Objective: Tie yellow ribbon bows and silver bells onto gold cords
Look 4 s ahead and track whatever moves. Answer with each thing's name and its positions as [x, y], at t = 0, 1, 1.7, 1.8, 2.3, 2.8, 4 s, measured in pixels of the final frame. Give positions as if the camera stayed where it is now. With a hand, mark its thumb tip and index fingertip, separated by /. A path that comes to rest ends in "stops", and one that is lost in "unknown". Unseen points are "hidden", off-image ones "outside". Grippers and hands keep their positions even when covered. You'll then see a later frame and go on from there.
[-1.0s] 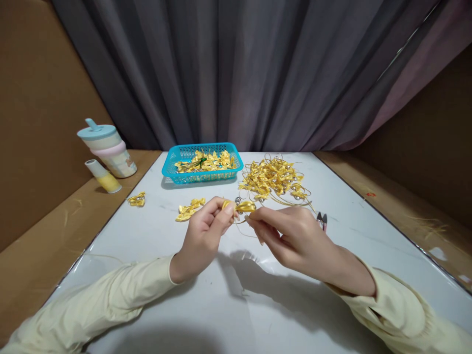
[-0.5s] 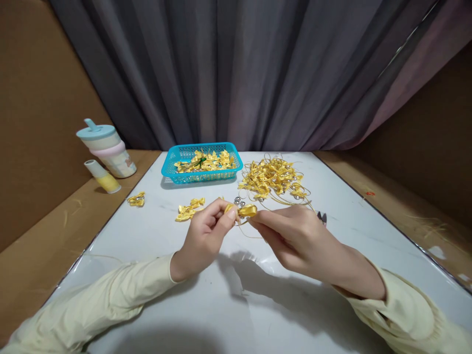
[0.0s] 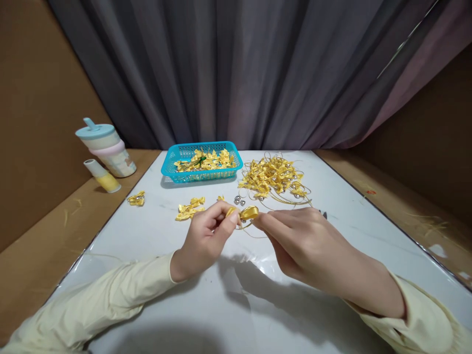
gold cord: [249, 228] [243, 241] [244, 239] [244, 239] [244, 236] [243, 235] [251, 235]
right hand: [277, 229]/[267, 242] [269, 237]/[270, 244] [267, 235]/[271, 243] [269, 235]/[270, 244] [262, 230]/[266, 243] [255, 221]/[264, 242] [274, 231]/[281, 247]

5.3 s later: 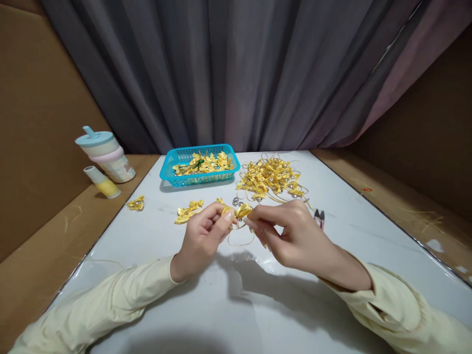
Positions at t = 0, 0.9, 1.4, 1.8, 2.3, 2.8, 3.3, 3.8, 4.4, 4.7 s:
yellow ribbon bow with silver bell: [237, 211] [238, 215] [238, 215] [239, 217] [240, 220] [239, 212] [239, 212] [236, 209] [236, 206] [234, 202]
gold cord: [240, 232] [243, 233] [243, 234] [244, 235] [247, 238] [241, 233] [240, 232] [237, 229] [237, 225] [237, 215]
left hand: [232, 210]/[233, 225] [234, 214]/[233, 228] [233, 215]/[234, 228] [232, 216]/[235, 230] [236, 220]/[236, 232] [236, 209]/[235, 224] [237, 209]/[236, 222] [235, 207]/[235, 221] [236, 210]/[232, 221] [229, 208]/[227, 218]
right hand: [257, 224]/[261, 242] [264, 226]/[266, 244] [268, 229]/[273, 243] [273, 232]/[277, 242] [277, 239]/[278, 243] [266, 229]/[265, 239] [266, 231]/[260, 239] [262, 229]/[259, 240] [253, 221]/[253, 231] [248, 213]/[249, 213]

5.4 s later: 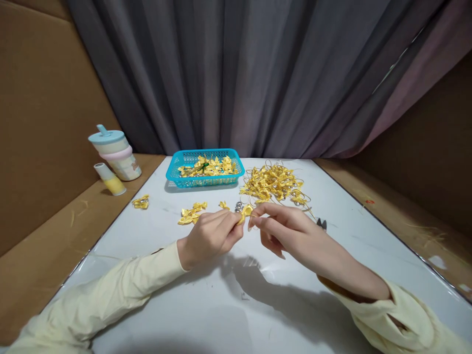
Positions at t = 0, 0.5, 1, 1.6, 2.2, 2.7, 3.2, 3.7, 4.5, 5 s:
gold cord: [246, 221] [245, 224] [251, 221] [254, 227] [253, 228] [253, 231] [248, 225] [252, 231] [254, 241] [249, 228]
left hand: [240, 220]/[240, 229] [242, 218]/[240, 226] [242, 217]/[239, 227] [241, 224]/[243, 234] [242, 223]/[241, 232] [244, 224]/[242, 236] [243, 211]/[236, 224] [246, 216]/[240, 226] [247, 221]/[236, 232] [244, 208]/[236, 222]
right hand: [255, 219]/[256, 232] [253, 241]/[266, 254] [249, 221]/[267, 239] [253, 201]/[261, 221] [253, 207]/[267, 228] [249, 212]/[258, 232] [253, 235]/[266, 249] [268, 217]/[268, 209] [260, 222]/[253, 222] [255, 229]/[264, 225]

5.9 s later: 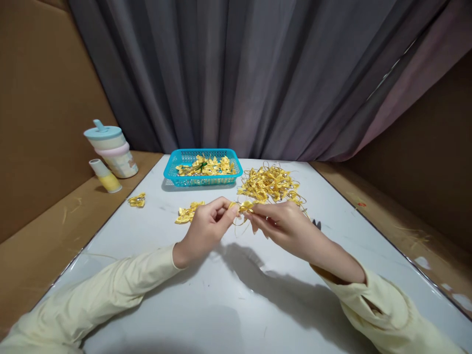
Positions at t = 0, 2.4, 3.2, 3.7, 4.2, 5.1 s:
yellow ribbon bow with silver bell: [243, 206] [247, 221] [252, 242] [254, 244] [257, 241] [256, 240]
gold cord: [240, 220] [252, 234] [253, 254] [254, 259] [261, 258] [264, 258]
left hand: [238, 206]/[232, 219] [243, 225]/[234, 237] [248, 243]/[242, 253] [251, 250]/[248, 249] [247, 257]/[255, 226] [245, 236]/[241, 236]
right hand: [248, 214]/[255, 231] [358, 144]/[414, 151] [265, 210]/[259, 202] [259, 249]/[256, 248] [268, 244]/[262, 243] [265, 244]/[262, 245]

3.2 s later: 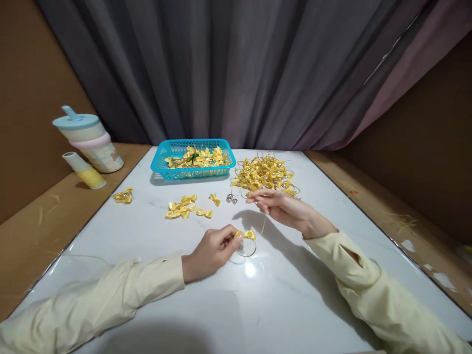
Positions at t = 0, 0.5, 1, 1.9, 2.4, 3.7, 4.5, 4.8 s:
gold cord: [246, 247] [248, 252] [254, 253] [257, 252] [248, 255] stops
left hand: [241, 237]/[235, 247] [244, 244]/[242, 243] [239, 254]/[248, 220] [237, 231]/[233, 231] [239, 237]/[234, 252] [241, 239]/[239, 249] stops
right hand: [259, 202]/[253, 194] [253, 242]/[249, 241] [261, 238]/[256, 237] [259, 238]/[256, 238] [250, 242]/[248, 240] [252, 240]/[248, 231] [252, 240]/[244, 243] [249, 241]/[242, 243]

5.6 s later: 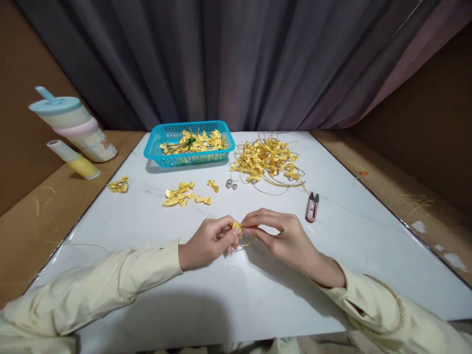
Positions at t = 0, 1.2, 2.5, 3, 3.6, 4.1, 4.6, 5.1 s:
yellow ribbon bow with silver bell: [237, 226] [240, 219] stops
gold cord: [243, 241] [243, 232] [243, 228] [242, 225] stops
left hand: [243, 229]/[238, 240] [239, 222]/[236, 232] [236, 217]/[234, 231] [236, 216]/[232, 230] [237, 215]/[235, 228] stops
right hand: [247, 228]/[241, 231] [287, 202]/[281, 205] [243, 228]/[249, 247] [245, 229]/[250, 246] [246, 232]/[248, 245] [249, 233]/[247, 244] [245, 230]/[242, 235] [246, 232]/[246, 242]

